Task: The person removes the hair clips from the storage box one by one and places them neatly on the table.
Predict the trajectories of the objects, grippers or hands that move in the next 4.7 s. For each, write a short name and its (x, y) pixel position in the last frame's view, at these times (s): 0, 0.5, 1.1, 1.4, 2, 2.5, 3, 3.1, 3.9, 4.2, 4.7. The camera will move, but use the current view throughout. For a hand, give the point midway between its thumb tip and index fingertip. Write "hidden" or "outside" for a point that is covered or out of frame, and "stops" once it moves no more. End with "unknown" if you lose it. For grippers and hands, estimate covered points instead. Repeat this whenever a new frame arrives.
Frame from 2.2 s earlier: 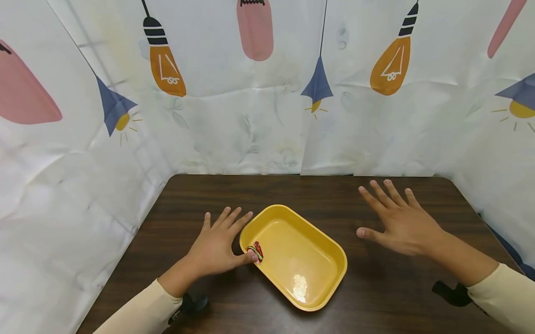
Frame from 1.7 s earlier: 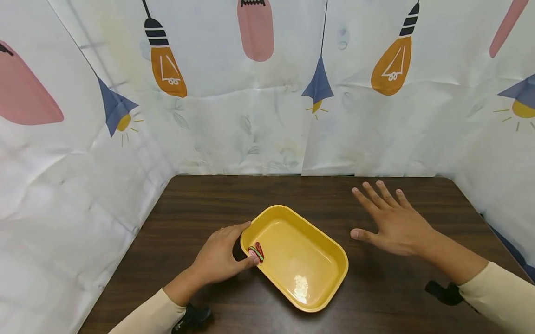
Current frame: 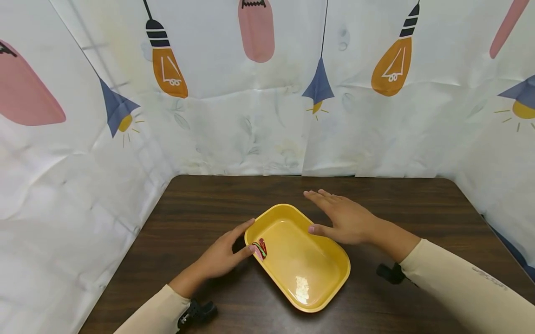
right hand: (299, 212) (286, 215) (272, 218) (265, 219) (259, 228) (256, 240) (254, 247) (255, 248) (254, 253) stops

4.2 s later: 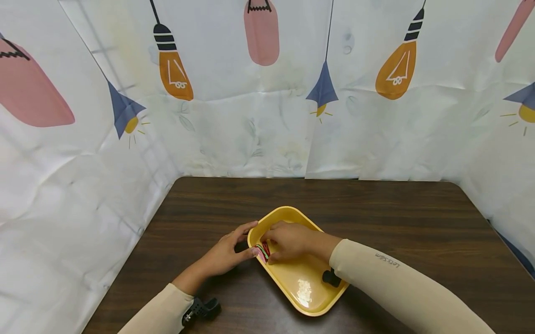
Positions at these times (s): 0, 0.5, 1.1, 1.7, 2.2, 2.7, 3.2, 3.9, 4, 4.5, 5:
red snap hair clip: (267, 249) (266, 248) (268, 248) (271, 240) (273, 234) (284, 226) (296, 222) (313, 221) (316, 220) (329, 218) (340, 220)
right hand: (256, 255) (256, 255) (258, 256) (262, 248) (264, 242) (275, 233) (287, 227) (304, 226) (306, 226) (321, 223) (332, 225)

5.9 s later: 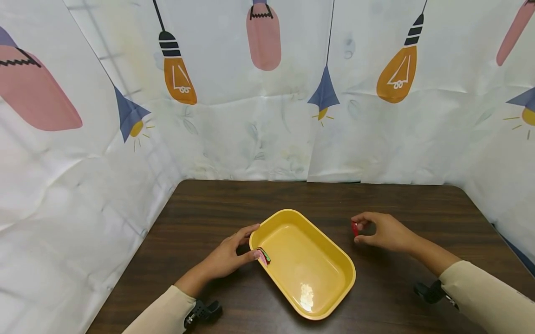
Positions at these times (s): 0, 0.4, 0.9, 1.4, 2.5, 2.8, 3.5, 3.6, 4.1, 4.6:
right hand: (347, 231) (350, 234) (353, 235) (354, 237) (351, 230) (346, 227) (331, 221) (328, 221) (319, 221) (310, 220)

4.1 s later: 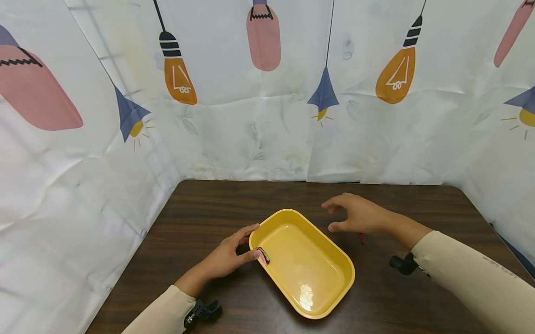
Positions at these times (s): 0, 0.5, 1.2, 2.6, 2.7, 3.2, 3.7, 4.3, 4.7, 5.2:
right hand: (318, 220) (309, 220) (296, 218) (270, 232) (269, 234) (261, 243) (257, 252) (254, 259) stops

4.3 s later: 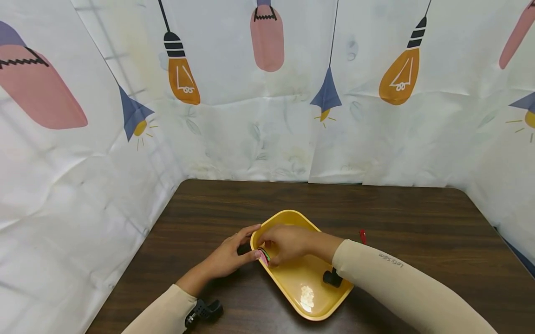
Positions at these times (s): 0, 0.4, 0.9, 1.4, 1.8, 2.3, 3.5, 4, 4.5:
red snap hair clip: hidden hidden hidden hidden hidden hidden (269, 247) (274, 239) (280, 231)
right hand: (255, 259) (256, 260) (255, 260) (255, 260) (255, 261) (255, 262) (261, 253) (265, 247) (272, 238)

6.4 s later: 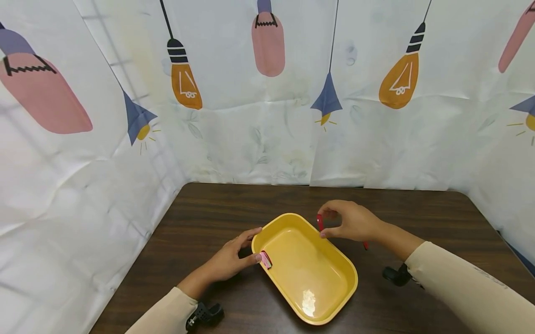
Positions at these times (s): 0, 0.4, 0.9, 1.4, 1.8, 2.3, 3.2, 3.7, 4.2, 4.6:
red snap hair clip: (320, 222) (332, 221) (345, 224) (359, 227) (366, 229) (370, 235) stops
right hand: (312, 229) (325, 228) (339, 229) (353, 232) (360, 234) (363, 240) (364, 246) (364, 247) (364, 246) (360, 236)

